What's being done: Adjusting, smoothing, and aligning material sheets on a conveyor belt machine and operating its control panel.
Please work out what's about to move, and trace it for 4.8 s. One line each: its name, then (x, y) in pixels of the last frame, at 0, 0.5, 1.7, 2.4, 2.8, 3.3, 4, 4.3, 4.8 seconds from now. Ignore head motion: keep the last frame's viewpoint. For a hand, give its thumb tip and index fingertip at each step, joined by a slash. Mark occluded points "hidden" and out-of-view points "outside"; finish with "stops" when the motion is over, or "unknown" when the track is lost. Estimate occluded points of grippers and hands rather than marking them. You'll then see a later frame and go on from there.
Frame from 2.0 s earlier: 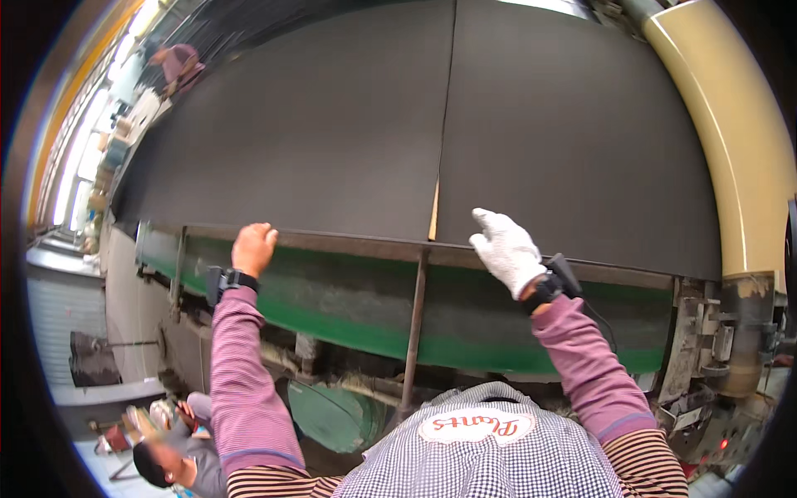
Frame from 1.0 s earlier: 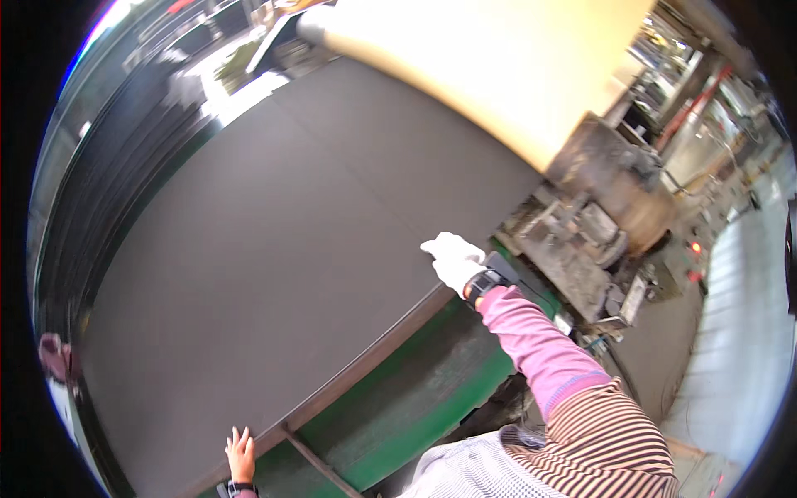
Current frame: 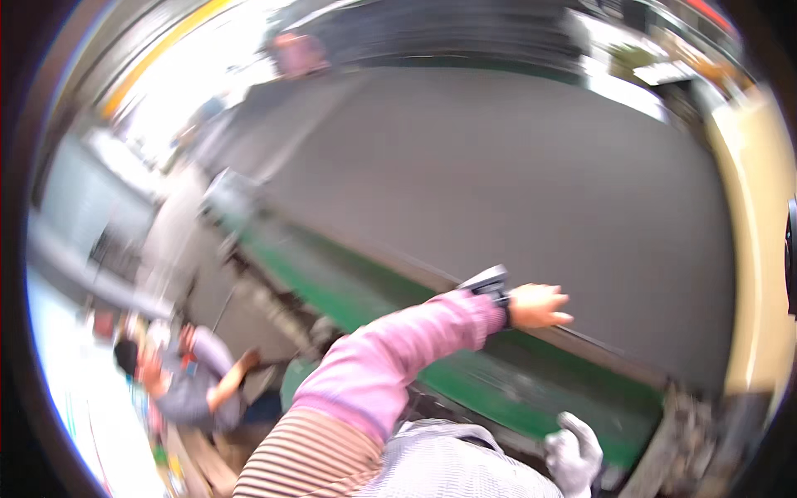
large black sheet: (498, 187) (547, 201) (547, 201) (609, 222) (697, 263) (697, 263) hidden hidden hidden
large black sheet: (274, 124) (274, 124) (363, 157) (415, 184) (443, 184) (580, 220) (559, 211) (478, 169) (495, 181)
left hand: (566, 321)/(560, 298) outside (368, 233)/(363, 214) (389, 241)/(384, 225) (399, 251)/(394, 247) (429, 276)/(435, 265) (397, 259)/(401, 253) (485, 294)/(463, 286) (447, 275)/(430, 274)
right hand: (554, 437)/(566, 413) (307, 410)/(291, 387) (544, 344)/(543, 333) (518, 297)/(542, 284) (620, 326)/(619, 297) (637, 350)/(649, 337) (501, 412)/(494, 398) (514, 409)/(508, 402) (512, 405)/(506, 400)

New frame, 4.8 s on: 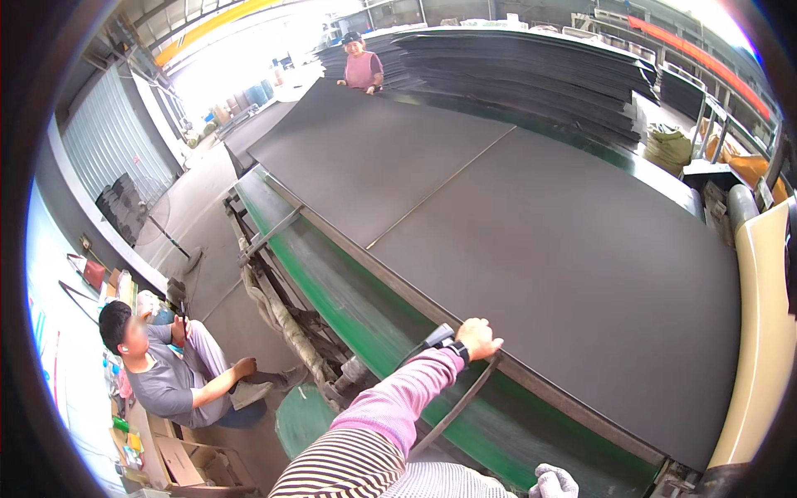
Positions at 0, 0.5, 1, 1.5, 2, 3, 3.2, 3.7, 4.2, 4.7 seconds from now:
large black sheet: (573, 268) (639, 329) (652, 334) (680, 345) (709, 355) hidden hidden hidden hidden hidden
large black sheet: (374, 156) (374, 156) (374, 156) (513, 241) (585, 280) (641, 332) (618, 310) (627, 310) (612, 309) (613, 309)
left hand: (502, 343)/(484, 338) (489, 334)/(485, 329) (530, 354)/(530, 340) (416, 280)/(409, 265) (474, 327)/(472, 318) (549, 384)/(555, 365) (479, 325)/(476, 317) (514, 361)/(516, 345) (501, 348)/(489, 342) (538, 361)/(536, 350)
right hand: (546, 476)/(539, 470) (552, 473)/(546, 466) (593, 435)/(602, 421) (574, 383)/(590, 373) (641, 420)/(643, 418) (564, 464)/(567, 452) (552, 477)/(551, 466) (520, 475)/(518, 463) (540, 480)/(539, 470) (562, 466)/(562, 457)

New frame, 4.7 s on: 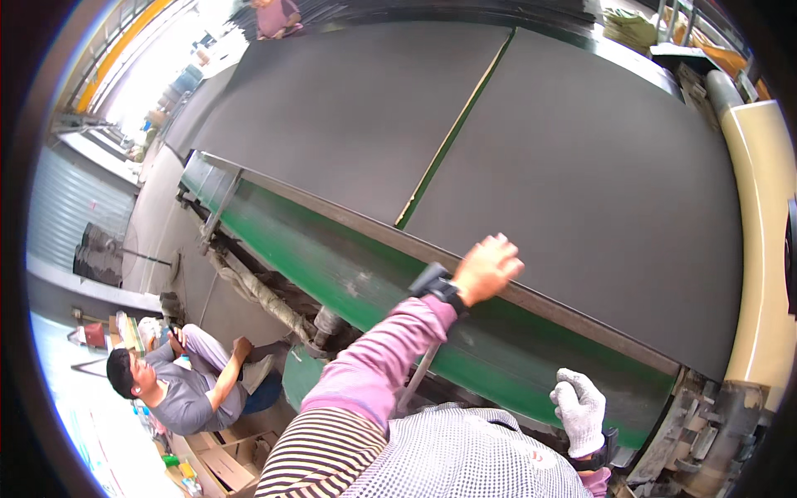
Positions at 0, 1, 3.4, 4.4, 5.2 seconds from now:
large black sheet: (349, 118) (454, 147) (702, 245) stops
large black sheet: hidden hidden (305, 73) (397, 112) (463, 154)
left hand: (515, 266)/(511, 253) (393, 212)/(385, 219) (181, 61)/(194, 56) (414, 194)/(407, 183) (403, 203)/(394, 202)
right hand: (565, 387)/(564, 377) (601, 311)/(614, 293) (548, 440)/(562, 418) (566, 282)/(573, 263) (635, 332)/(647, 312)

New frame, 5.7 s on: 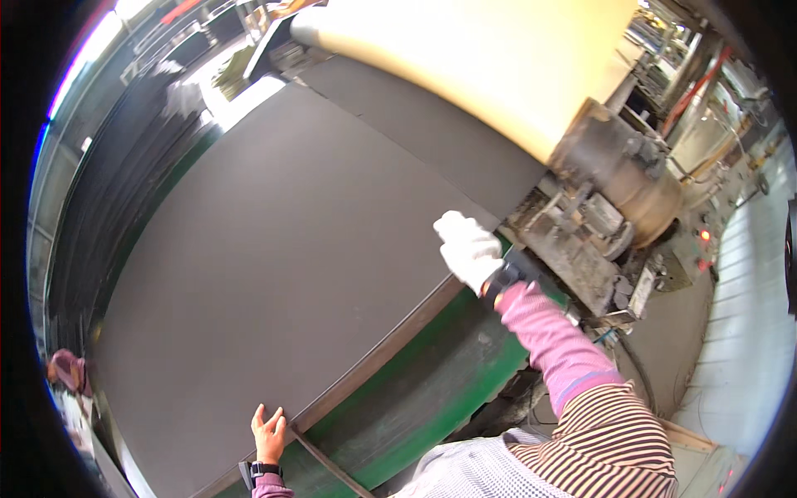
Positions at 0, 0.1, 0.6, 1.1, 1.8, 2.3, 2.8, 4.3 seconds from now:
large black sheet: (268, 268) (276, 255) (272, 259) (273, 268) (309, 206) (338, 189) (342, 202) (401, 156)
small control knob: hidden hidden hidden hidden (730, 232) (704, 221) hidden hidden
left hand: (282, 420)/(277, 409) (296, 410)/(291, 398) (333, 364)/(328, 346) (279, 406)/(275, 393) (307, 352)/(304, 336) (313, 332)/(311, 315) (369, 317)/(363, 302) (473, 239)/(473, 221)
right hand: (451, 237)/(447, 231) (436, 304)/(427, 291) (444, 451)/(427, 440) (494, 467)/(484, 451) (687, 294)/(684, 291) (694, 218)/(698, 223) (695, 216)/(698, 208) (705, 227)/(706, 216)

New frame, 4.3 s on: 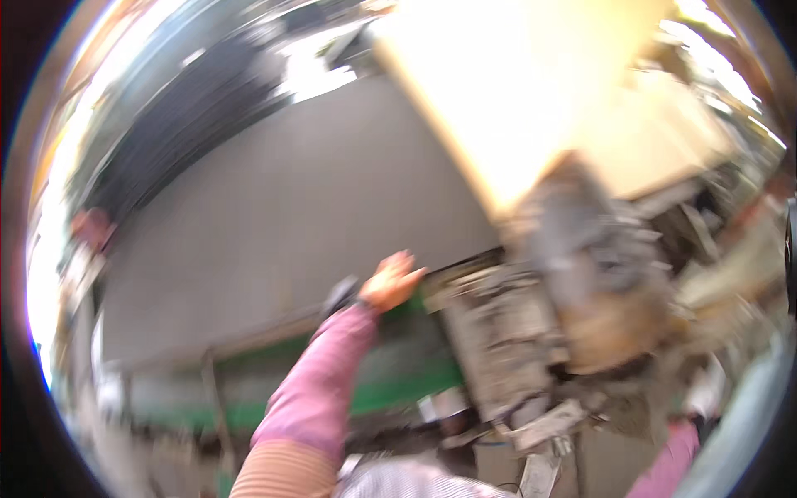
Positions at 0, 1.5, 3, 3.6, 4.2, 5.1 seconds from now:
large black sheet: (168, 274) (215, 254) (263, 245) (313, 219) (337, 195) (335, 187)
left hand: (410, 285)/(419, 268) (196, 337)/(187, 333) (220, 339)/(217, 345) (237, 326)/(227, 337) (244, 318)/(231, 330) (265, 310)/(249, 324)
right hand: (704, 371)/(712, 357) (343, 293)/(350, 287) (361, 439)/(359, 426) (510, 445)/(518, 436) (704, 384)/(707, 384) (696, 362)/(701, 366)

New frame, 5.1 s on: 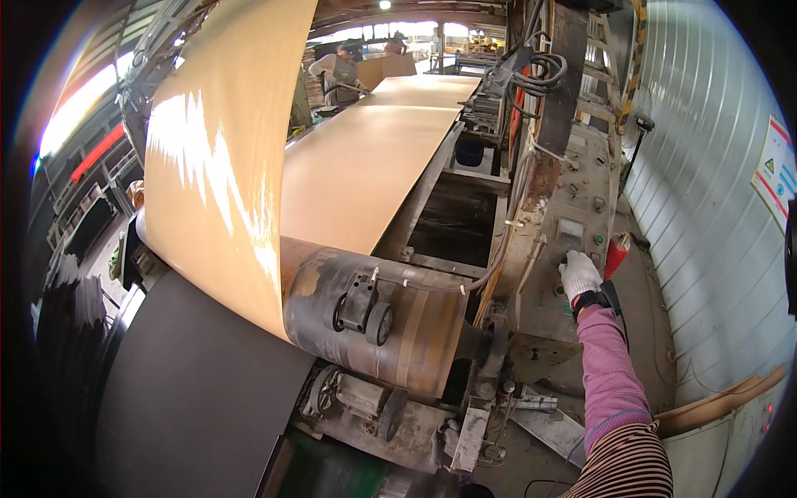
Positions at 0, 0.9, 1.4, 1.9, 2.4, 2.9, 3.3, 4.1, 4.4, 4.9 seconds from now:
large black sheet: (193, 392) (192, 392) (195, 391) (190, 398) (198, 385) (192, 397) (191, 401) (176, 427) (186, 423) (189, 405)
small control knob: (567, 260) (567, 259) (568, 259) (564, 261) (564, 261) (565, 260) (565, 259) (543, 261) (568, 260) (569, 258)
right hand: (563, 265)/(572, 262) (563, 268)/(569, 257) (565, 268)/(572, 259) (576, 284)/(576, 275) (574, 264)/(577, 262) (566, 268)/(566, 256) (568, 267)/(568, 256) (548, 271)/(546, 255) (573, 268)/(571, 253) (573, 267)/(572, 259)

